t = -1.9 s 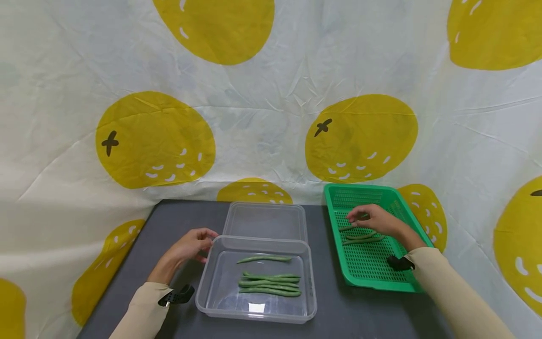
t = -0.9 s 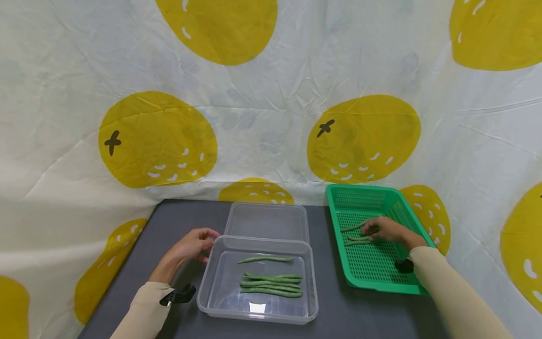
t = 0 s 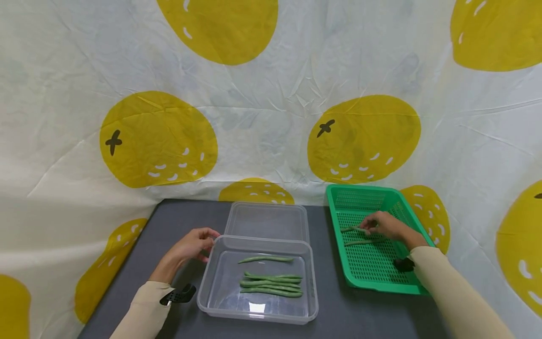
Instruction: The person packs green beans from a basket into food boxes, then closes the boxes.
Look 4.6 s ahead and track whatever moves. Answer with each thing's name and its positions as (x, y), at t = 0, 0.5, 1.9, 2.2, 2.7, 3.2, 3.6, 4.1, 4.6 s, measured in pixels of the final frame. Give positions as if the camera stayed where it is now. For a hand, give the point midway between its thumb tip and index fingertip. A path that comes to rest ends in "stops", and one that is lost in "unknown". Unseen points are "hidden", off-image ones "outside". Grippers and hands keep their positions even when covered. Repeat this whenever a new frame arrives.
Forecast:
green bean: (367, 232) (366, 228) (345, 230) (339, 233) (325, 235) (313, 238) (304, 241) (287, 249) (278, 256)
right hand: (369, 232) (370, 228) (348, 234) (341, 236) (327, 239) (315, 241) (304, 245) (290, 255) (281, 262)

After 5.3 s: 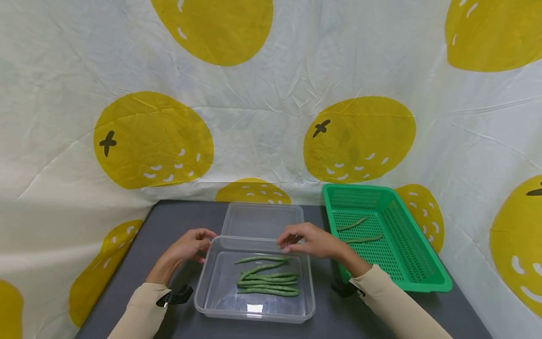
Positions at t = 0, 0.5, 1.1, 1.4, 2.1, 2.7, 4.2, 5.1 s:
green bean: (362, 241) (362, 241) (362, 241) (362, 241) (362, 241) (362, 241) (363, 241) (359, 225)
right hand: (288, 251) (301, 245) (323, 233) (334, 228) (353, 226) (361, 232) (368, 244) (362, 232)

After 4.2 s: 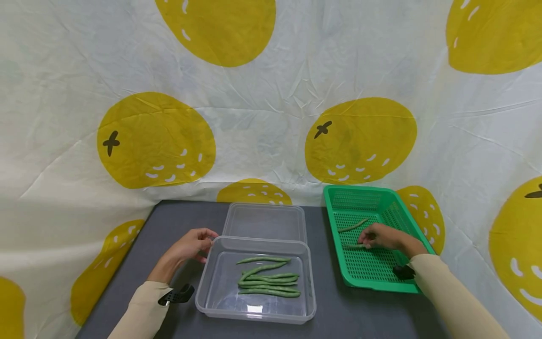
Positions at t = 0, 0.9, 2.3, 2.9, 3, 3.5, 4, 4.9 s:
green bean: (364, 246) (359, 233) (324, 231) (304, 236) (300, 238) (289, 243) (276, 252) (275, 275)
right hand: (369, 245) (363, 233) (327, 235) (309, 240) (306, 241) (294, 247) (282, 254) (312, 238)

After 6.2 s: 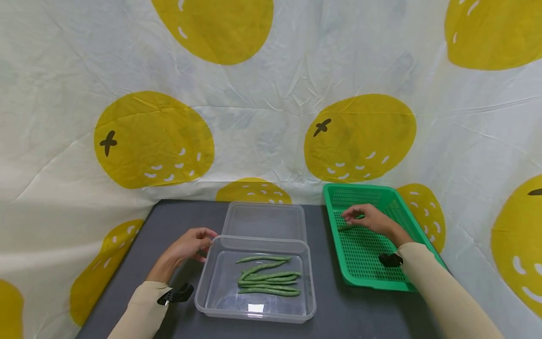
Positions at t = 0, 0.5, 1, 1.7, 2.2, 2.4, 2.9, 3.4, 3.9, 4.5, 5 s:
green bean: (352, 226) (352, 226) (352, 231) (357, 235) (357, 229) (357, 227) (352, 226) (340, 227) (326, 232) (303, 240) (285, 244)
right hand: (352, 221) (354, 226) (356, 233) (362, 237) (362, 230) (362, 228) (355, 227) (343, 228) (327, 234) (305, 243) (287, 249)

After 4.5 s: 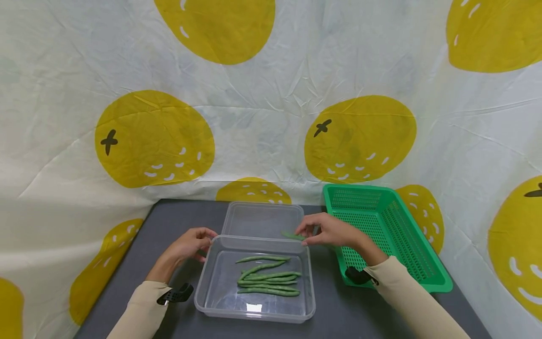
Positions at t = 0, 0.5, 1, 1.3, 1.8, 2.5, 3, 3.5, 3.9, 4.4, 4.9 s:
green bean: (303, 239) (285, 244) (272, 252) (267, 270) stops
translucent plastic lid: (263, 222) (263, 222) (263, 222) (263, 222) (263, 222) (263, 222) (263, 222) (263, 222) (263, 220) (262, 212) (261, 209)
left hand: (218, 240) (218, 239) (218, 240) (218, 240) (218, 239) (218, 236) (223, 216) (223, 206) (220, 207) (218, 201) (218, 200)
right hand: (305, 242) (287, 248) (273, 256) (273, 250) (284, 232) (301, 212) (308, 204) (312, 205) (310, 207) (313, 201) (315, 199)

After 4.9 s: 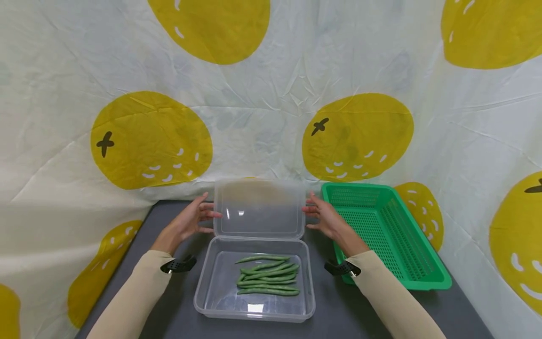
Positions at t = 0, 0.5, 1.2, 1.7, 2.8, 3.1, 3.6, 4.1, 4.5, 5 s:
translucent plastic lid: (259, 209) (259, 213) (258, 237) (255, 262) (255, 272) (256, 268) (255, 268) (255, 260) stops
left hand: (216, 200) (217, 212) (215, 223) (212, 242) (216, 245) (217, 241) (211, 259) (212, 245) (227, 246) (231, 249)
right hand: (313, 198) (312, 209) (311, 213) (307, 237) (307, 245) (307, 242) (305, 251) (301, 242) (283, 253) (280, 255)

